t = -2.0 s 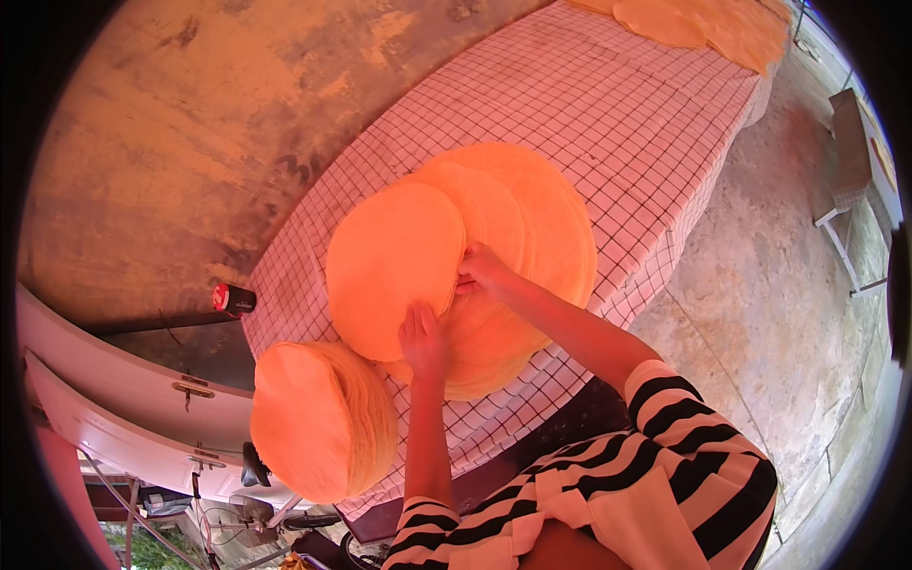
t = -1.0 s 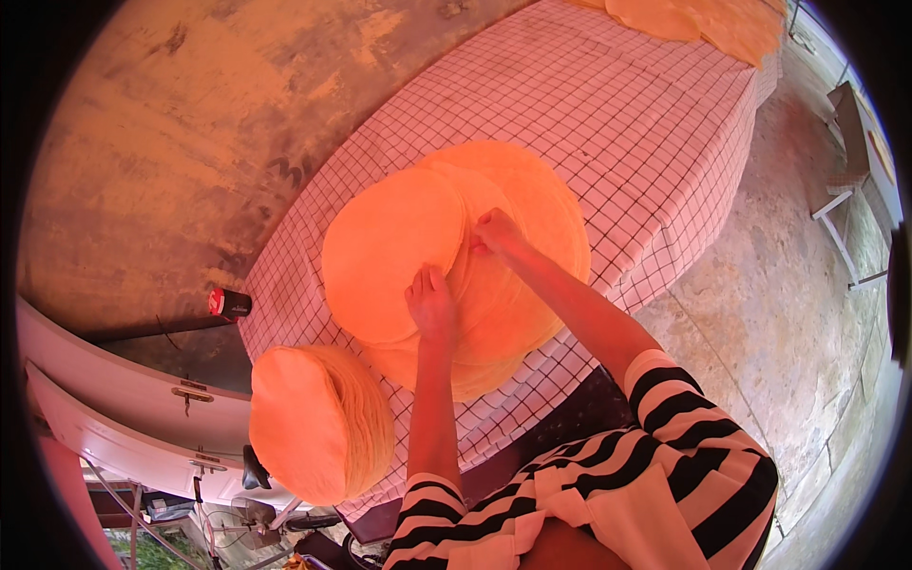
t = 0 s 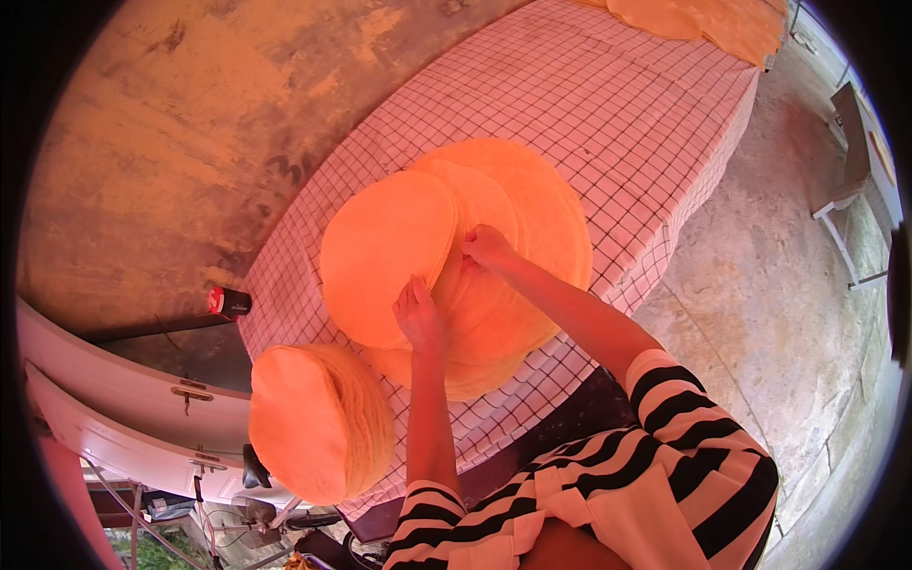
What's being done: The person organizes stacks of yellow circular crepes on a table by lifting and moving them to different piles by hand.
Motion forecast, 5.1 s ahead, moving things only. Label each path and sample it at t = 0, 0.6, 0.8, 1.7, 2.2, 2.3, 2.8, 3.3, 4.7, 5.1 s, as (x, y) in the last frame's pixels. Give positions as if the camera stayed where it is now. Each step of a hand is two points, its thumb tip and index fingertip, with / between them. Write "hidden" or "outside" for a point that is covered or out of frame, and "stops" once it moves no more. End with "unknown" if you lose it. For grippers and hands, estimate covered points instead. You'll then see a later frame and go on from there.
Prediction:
bunch of round yellow crepes: (388, 256) (361, 247) (387, 256) (380, 237) (394, 250) (393, 250) (375, 245) (394, 254) (395, 259) (377, 256)
left hand: (425, 292)/(418, 278) (375, 276)/(370, 262) (418, 292)/(416, 281) (405, 273)/(404, 262) (436, 283)/(429, 272) (439, 283)/(431, 272) (392, 269)/(389, 257) (430, 296)/(425, 286) (440, 302)/(430, 288) (399, 290)/(395, 279)
right hand: (460, 245)/(463, 245) (477, 232)/(480, 231) (474, 234)/(475, 235) (479, 228)/(483, 224) (476, 232)/(480, 228) (473, 234)/(477, 227) (476, 227)/(483, 216) (473, 235)/(476, 227) (461, 242)/(467, 238) (444, 229)/(455, 225)

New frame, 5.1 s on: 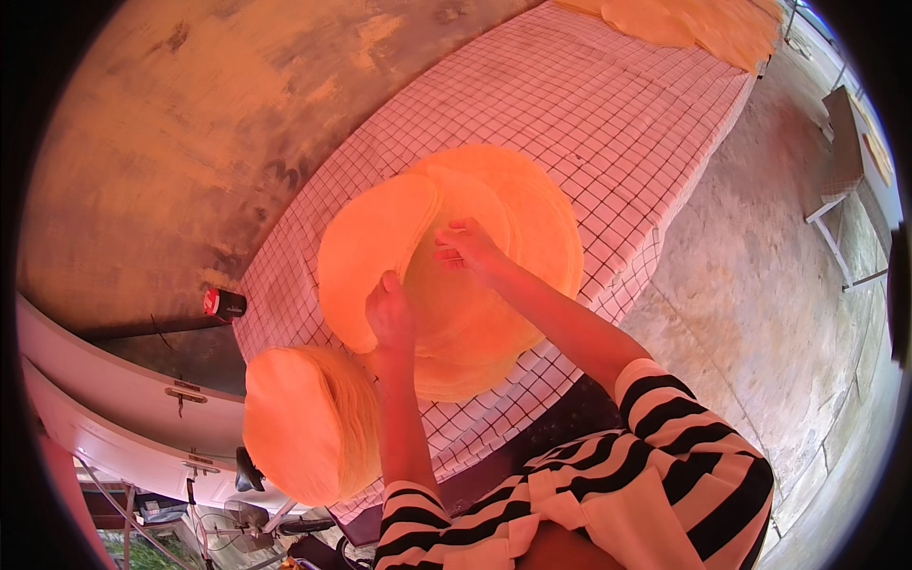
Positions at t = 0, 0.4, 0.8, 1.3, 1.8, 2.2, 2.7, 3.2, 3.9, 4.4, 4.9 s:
bunch of round yellow crepes: (373, 256) (463, 299) (479, 330) (473, 339) (459, 366) (255, 448) (294, 424) (295, 428) (302, 424) (298, 423) (296, 433)
left hand: (394, 291)/(390, 280) (449, 397)/(451, 387) (426, 422)/(413, 407) (421, 387)/(418, 387) (399, 390)/(384, 379) (226, 476)/(217, 464) (276, 468)/(273, 461) (277, 469)/(275, 467) (274, 456)/(262, 449) (274, 455)/(260, 449) (302, 484)/(296, 486)
right hand: (440, 231)/(450, 228) (582, 239)/(548, 244) (567, 322)/(566, 308) (565, 318)/(574, 312) (570, 292)/(564, 269) (301, 373)/(299, 338) (325, 377)/(335, 362) (329, 370)/(342, 348) (273, 361)/(266, 342) (271, 358)/(261, 332) (291, 357)/(280, 326)

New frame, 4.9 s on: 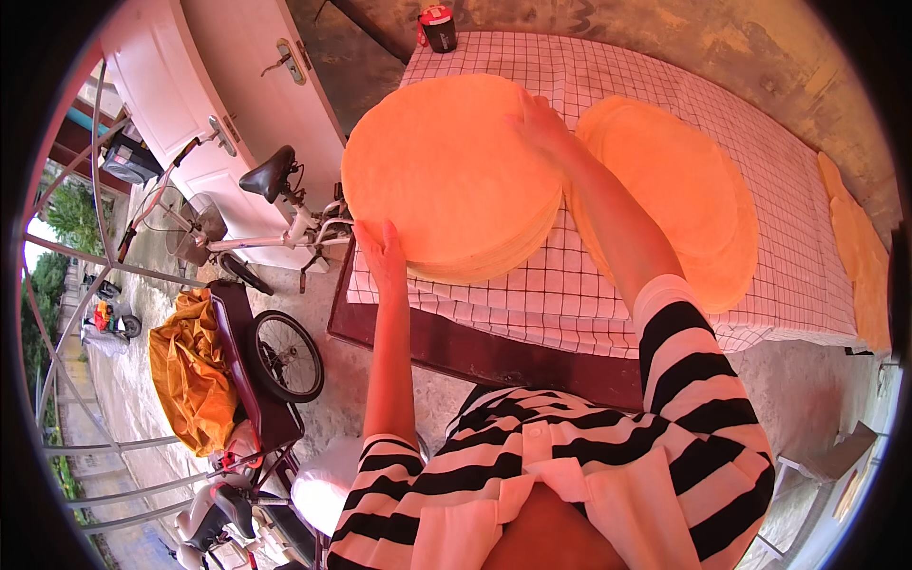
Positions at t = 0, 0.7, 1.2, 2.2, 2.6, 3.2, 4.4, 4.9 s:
bunch of round yellow crepes: (452, 171) (511, 154) stops
bunch of round yellow crepes: hidden hidden (687, 199) (724, 190) (687, 181) (691, 180) (687, 182) (703, 167)
left hand: (383, 221)/(357, 219) (581, 254)/(581, 227) (690, 245)/(694, 233) (712, 161)/(713, 156) (672, 237)/(677, 221) (681, 201)/(679, 200) (685, 232)/(692, 227) (688, 169)/(694, 168)
right hand: (508, 118)/(521, 90) (726, 248)/(718, 249) (718, 238)/(712, 237) (694, 237)/(687, 234) (699, 234)/(696, 244) (700, 233)/(702, 244) (716, 230)/(721, 228) (723, 234)/(720, 232)

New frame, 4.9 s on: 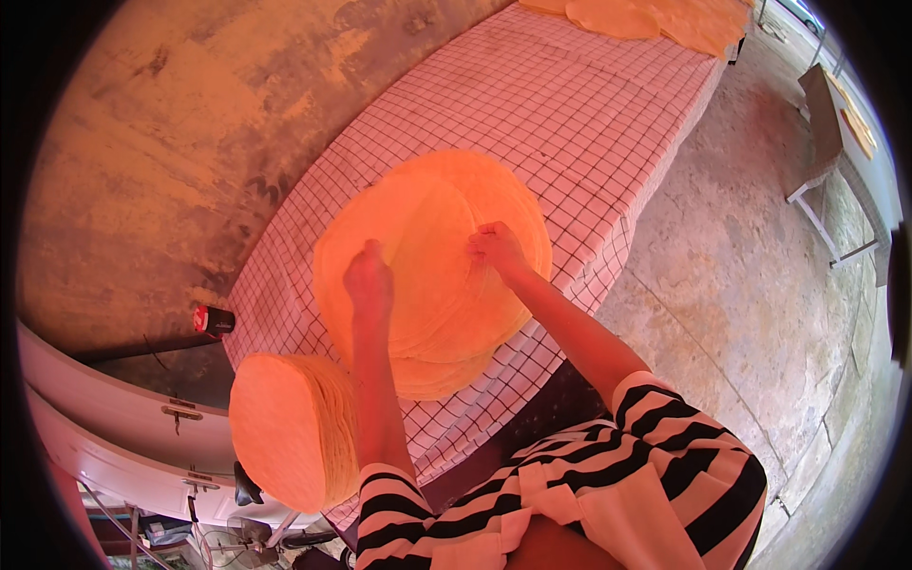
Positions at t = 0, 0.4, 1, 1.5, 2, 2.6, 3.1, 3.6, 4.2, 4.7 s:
bunch of round yellow crepes: (382, 239) (391, 231) (398, 254) (356, 219) (400, 260) (394, 259) (342, 232) (385, 261) (382, 243) (366, 234)
left hand: (374, 262)/(377, 253) (420, 283)/(423, 281) (440, 295)/(438, 279) (357, 261)/(361, 256) (427, 310)/(428, 306) (455, 300)/(440, 294) (347, 257)/(349, 252) (408, 310)/(404, 300) (402, 312)/(397, 308) (348, 272)/(349, 261)
right hand: (475, 235)/(476, 232) (481, 231)/(483, 236) (461, 247)/(458, 250) (491, 235)/(492, 238) (485, 244)/(487, 247) (463, 255)/(462, 251) (480, 257)/(480, 256) (468, 268)/(470, 265) (463, 220)/(465, 216) (463, 215)/(465, 209)

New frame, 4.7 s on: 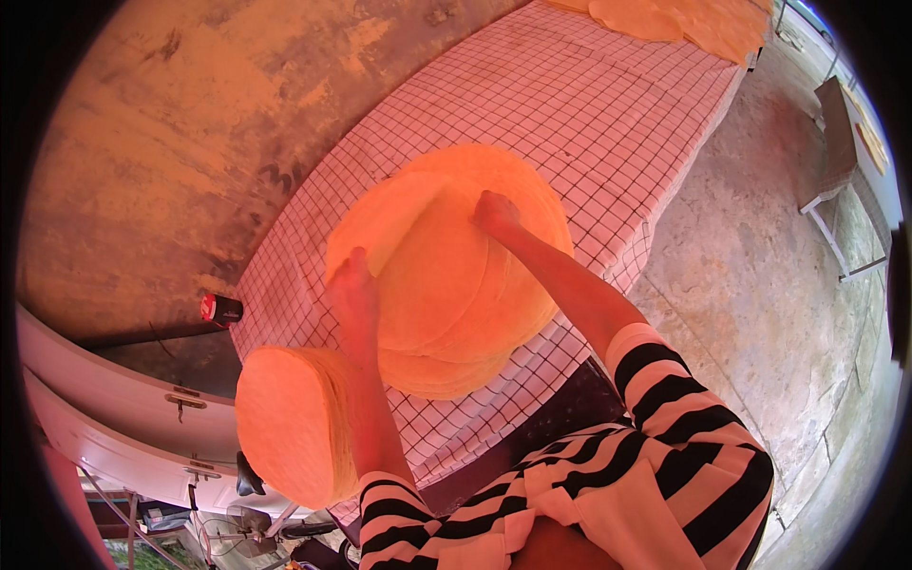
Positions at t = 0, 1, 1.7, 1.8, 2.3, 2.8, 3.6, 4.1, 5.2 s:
bunch of round yellow crepes: (382, 228) (397, 259) (394, 263) (393, 268) (396, 269) (396, 265) (405, 267) (395, 257) (370, 246)
left hand: (362, 267)/(362, 255) (450, 292)/(448, 286) (456, 288)/(453, 272) (455, 288)/(449, 273) (476, 270)/(462, 265) (478, 263)/(457, 257) (451, 266)/(444, 262) (411, 263)/(403, 257) (416, 265)/(415, 259)
right hand: (480, 212)/(483, 206) (457, 211)/(462, 209) (454, 211)/(461, 215) (451, 210)/(457, 215) (464, 198)/(462, 220) (473, 197)/(466, 214) (484, 233)/(484, 231) (458, 245)/(468, 246) (469, 249)/(477, 253)

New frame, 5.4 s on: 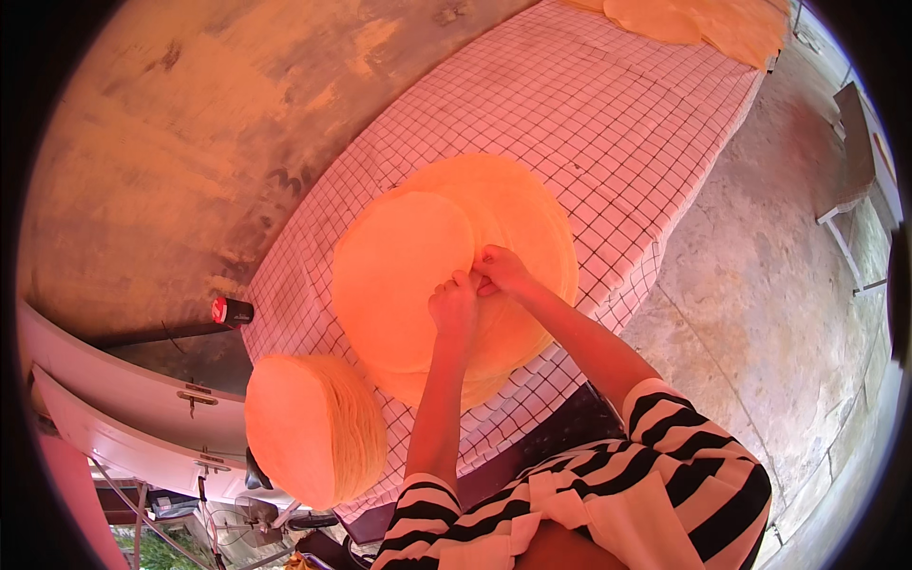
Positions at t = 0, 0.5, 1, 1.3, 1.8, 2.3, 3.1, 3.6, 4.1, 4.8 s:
bunch of round yellow crepes: (405, 278) (407, 274) (319, 220) (408, 271) (416, 272) (419, 271) (391, 250) (480, 339) (474, 353) (415, 403)
left hand: (463, 282)/(459, 283) (477, 291)/(463, 275) (291, 240)/(292, 232) (448, 291)/(447, 285) (474, 288)/(474, 282) (474, 285)/(472, 277) (403, 283)/(403, 274) (476, 429)/(474, 416) (420, 412)/(418, 409) (337, 419)/(319, 397)
right hand: (472, 261)/(479, 266) (477, 260)/(473, 264) (475, 261)/(473, 258) (506, 245)/(511, 239) (504, 251)/(515, 244) (501, 243)/(511, 239) (517, 246)/(512, 254) (567, 313)/(566, 302) (556, 342)/(562, 335) (499, 344)/(498, 315)

